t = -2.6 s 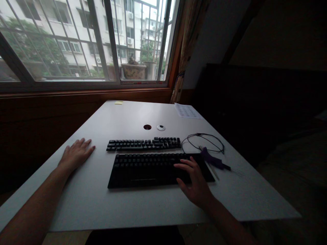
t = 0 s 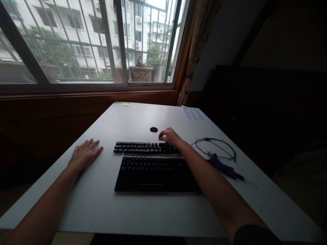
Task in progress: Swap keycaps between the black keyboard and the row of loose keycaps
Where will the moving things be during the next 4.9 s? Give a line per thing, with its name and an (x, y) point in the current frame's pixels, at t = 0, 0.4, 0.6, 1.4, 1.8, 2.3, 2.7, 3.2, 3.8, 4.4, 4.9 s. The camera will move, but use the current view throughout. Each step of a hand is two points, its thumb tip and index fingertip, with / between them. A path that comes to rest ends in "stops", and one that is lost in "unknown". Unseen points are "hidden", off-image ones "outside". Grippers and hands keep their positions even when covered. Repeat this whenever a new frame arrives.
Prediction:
black keycap: (160, 139) (173, 151) (185, 165) (182, 168) (182, 168) (183, 168) (183, 167) (182, 168) hidden hidden hidden
right hand: (160, 139)/(159, 138) (173, 153)/(173, 152) (186, 168)/(184, 166) (185, 172)/(180, 169) (185, 171)/(181, 169) (186, 171)/(182, 169) (186, 171)/(181, 167) (186, 172)/(180, 171) (183, 180)/(181, 170) (184, 189)/(185, 170) (184, 189)/(185, 170)

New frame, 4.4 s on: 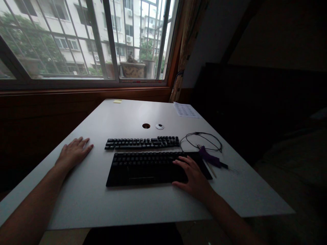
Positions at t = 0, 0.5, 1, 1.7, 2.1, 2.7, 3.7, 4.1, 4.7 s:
right hand: (175, 180)/(176, 162) (175, 181)/(175, 162) (178, 175)/(177, 162) (179, 173)/(178, 161) (179, 174)/(177, 162) (179, 175)/(176, 165) (183, 166)/(179, 157) (166, 140)/(163, 137) (161, 137)/(158, 135)

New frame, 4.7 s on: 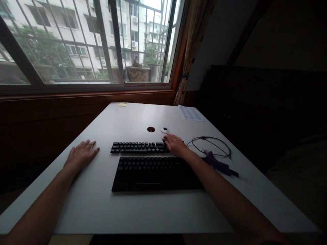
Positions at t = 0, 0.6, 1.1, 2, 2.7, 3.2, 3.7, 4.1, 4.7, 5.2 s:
black keycap: (164, 140) (165, 139) (163, 139) (181, 157) (186, 167) (186, 167) (186, 166) (186, 166) (186, 167) hidden
right hand: (166, 141)/(163, 139) (164, 139)/(165, 137) (162, 137)/(162, 134) (183, 160)/(181, 159) (188, 169)/(186, 167) (189, 169)/(186, 166) (188, 168)/(184, 168) (188, 167)/(185, 167) (188, 169)/(184, 167) (189, 186)/(186, 169)

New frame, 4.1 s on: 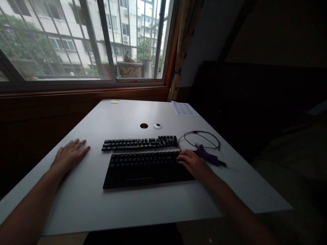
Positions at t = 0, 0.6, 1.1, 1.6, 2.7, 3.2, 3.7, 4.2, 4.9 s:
right hand: (180, 161)/(177, 161) (180, 162)/(176, 161) (181, 179)/(177, 162) (180, 179)/(178, 162) (181, 179)/(181, 162) (182, 178)/(180, 162) (183, 178)/(180, 162) (171, 147)/(168, 141) (163, 139)/(159, 137)

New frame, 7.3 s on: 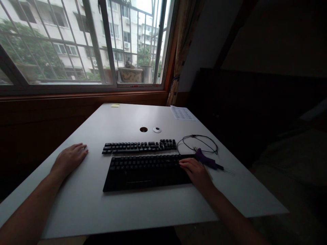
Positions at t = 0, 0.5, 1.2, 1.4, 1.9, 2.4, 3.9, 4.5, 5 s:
left hand: (86, 151)/(86, 146) (109, 161)/(114, 154) (117, 169)/(118, 156) (117, 169)/(117, 156) (117, 169)/(117, 157) (116, 169)/(117, 157) (117, 170)/(118, 158) stops
right hand: (183, 166)/(179, 166) (183, 166)/(177, 167) (182, 182)/(180, 165) (181, 182)/(181, 164) (182, 182)/(180, 165) (184, 182)/(183, 165) (186, 180)/(184, 165) (172, 150)/(170, 143) (165, 144)/(163, 139)

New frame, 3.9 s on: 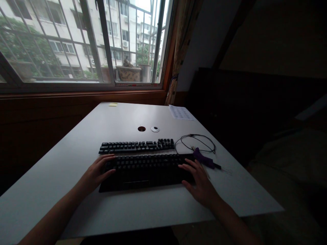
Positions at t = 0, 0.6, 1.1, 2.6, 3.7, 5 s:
black keycap: (160, 140) (160, 140) (160, 139) (182, 158) (180, 161) hidden
right hand: (183, 179)/(181, 164) (170, 149)/(168, 142) (163, 143)/(160, 138) (184, 159)/(183, 157) (184, 166)/(179, 164) (185, 180)/(185, 163)

